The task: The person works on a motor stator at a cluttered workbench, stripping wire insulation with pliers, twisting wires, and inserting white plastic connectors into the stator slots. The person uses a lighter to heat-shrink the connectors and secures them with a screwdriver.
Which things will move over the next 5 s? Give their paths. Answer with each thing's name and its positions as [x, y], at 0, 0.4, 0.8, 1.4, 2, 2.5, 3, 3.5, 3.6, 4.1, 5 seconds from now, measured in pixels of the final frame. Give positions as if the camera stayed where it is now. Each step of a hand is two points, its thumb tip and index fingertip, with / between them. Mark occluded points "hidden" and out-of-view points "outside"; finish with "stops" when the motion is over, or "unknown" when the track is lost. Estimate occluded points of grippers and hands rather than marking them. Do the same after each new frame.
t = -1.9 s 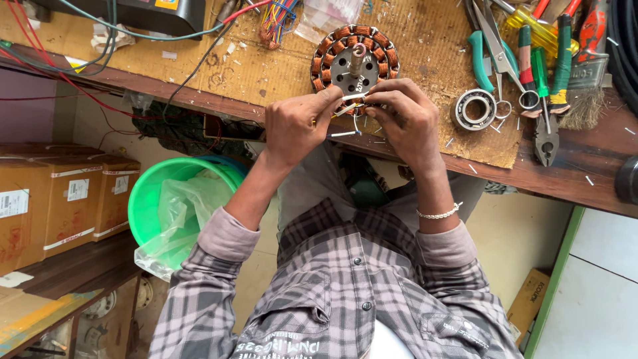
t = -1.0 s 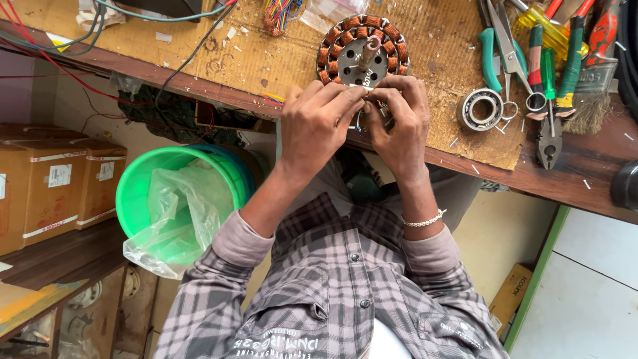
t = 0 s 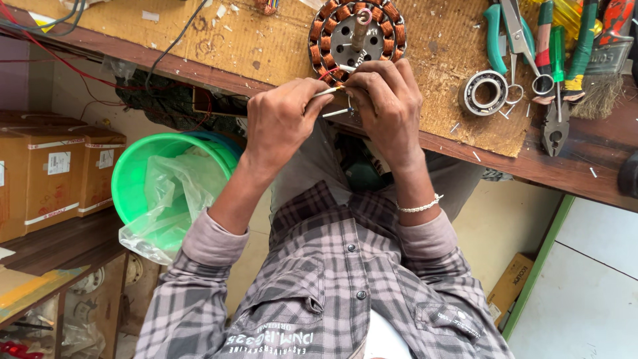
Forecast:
white insulating sleeve: [325, 92] [328, 91] [331, 85] [334, 74] [336, 81] stops
white insulating sleeve: [335, 113] [335, 113] [335, 113] [335, 113] [326, 91] [324, 94] [332, 91] hidden hidden hidden hidden
yellow lead wire: [339, 87] hidden hidden hidden [279, 69] stops
blue lead wire: hidden hidden hidden hidden [335, 91] [263, 84] [268, 86] [266, 92] [265, 89] [261, 97] [264, 78]
left hand: [332, 95]/[324, 86] [332, 92]/[332, 86] [332, 93]/[331, 86] [342, 81]/[336, 60] [326, 94]/[327, 81] [323, 96]/[325, 82] [334, 93]/[330, 78] [326, 91]/[329, 82] [325, 89]/[326, 81] [325, 90]/[333, 88] [327, 91]/[330, 79]
right hand: [347, 87]/[353, 80] [344, 93]/[348, 84] [342, 94]/[347, 83] [353, 107]/[345, 91] [338, 96]/[342, 87] [337, 94]/[344, 89] [339, 96]/[348, 90] [338, 97]/[345, 93] [337, 98]/[344, 93] [340, 98]/[347, 95] [339, 94]/[346, 91]

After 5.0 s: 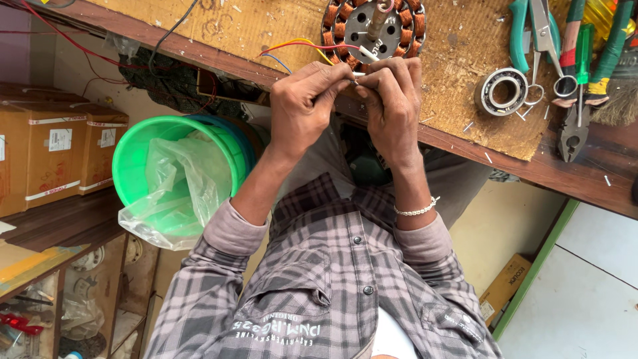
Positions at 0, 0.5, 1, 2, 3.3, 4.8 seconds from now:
blue lead wire: [278, 61] [278, 58] [278, 64] [273, 55] [266, 74] [285, 75]
left hand: [344, 80]/[348, 67] [347, 91]/[348, 74] [350, 83]/[350, 67] [340, 90]/[342, 81] [338, 97]/[341, 80] [349, 91]/[348, 77]

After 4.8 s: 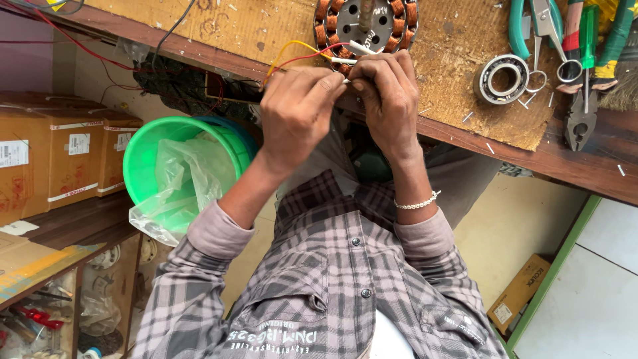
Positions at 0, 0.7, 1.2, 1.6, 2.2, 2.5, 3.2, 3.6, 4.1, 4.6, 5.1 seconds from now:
green-handled screwdriver: [588, 56] [588, 56] [588, 56] [588, 56] [588, 56] [588, 56] [617, 59] [634, 62] [432, 124] [426, 132] [420, 126]
white insulating sleeve: [345, 82] [353, 77] [355, 73] [355, 74] hidden hidden [376, 71] [374, 72] [377, 81] [379, 83] [382, 82]
blue lead wire: [277, 70] hidden hidden hidden hidden [289, 72] [285, 78] [288, 86] [298, 92] stops
left hand: [343, 84]/[341, 70] [339, 81]/[349, 64] [347, 77]/[350, 62] [343, 78]/[352, 60] [365, 75]/[372, 64] [381, 79]/[384, 69] [383, 72]/[384, 62] [388, 70]/[374, 66] [397, 76]/[383, 70] [399, 78]/[385, 75] [403, 80]/[395, 66]
right hand: [350, 74]/[359, 71] [404, 74]/[400, 67] [411, 78]/[403, 73] [414, 82]/[402, 76] [423, 88]/[414, 85] [592, 100]/[575, 96] [594, 75]/[595, 72] [624, 81]/[622, 71] [415, 120]/[443, 117] [409, 127]/[435, 128] [403, 119]/[425, 122]

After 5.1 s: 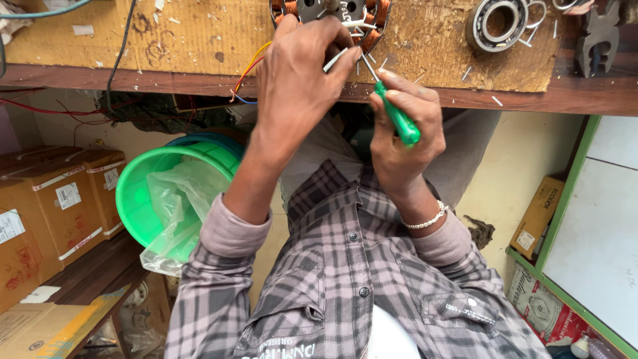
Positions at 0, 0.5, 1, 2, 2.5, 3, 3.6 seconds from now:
green-handled screwdriver: [389, 102] [434, 70] [483, 56] outside stops
white insulating sleeve: [335, 60] [328, 58] [329, 51] [315, 57] outside stops
blue lead wire: [246, 101] [229, 99] [224, 96] [206, 98] [265, 47] stops
left hand: [358, 51]/[344, 36] [326, 63]/[316, 50] [317, 63]/[317, 43] [312, 70]/[302, 54] [390, 140]/[396, 135] [383, 155]/[385, 148] [402, 171]/[404, 167]
right hand: [369, 96]/[393, 95] [411, 57]/[433, 39] [465, 51]/[491, 38] [546, 151]/[541, 150] [506, 173]/[499, 171] [472, 145]/[466, 145] [593, 36]/[597, 39]

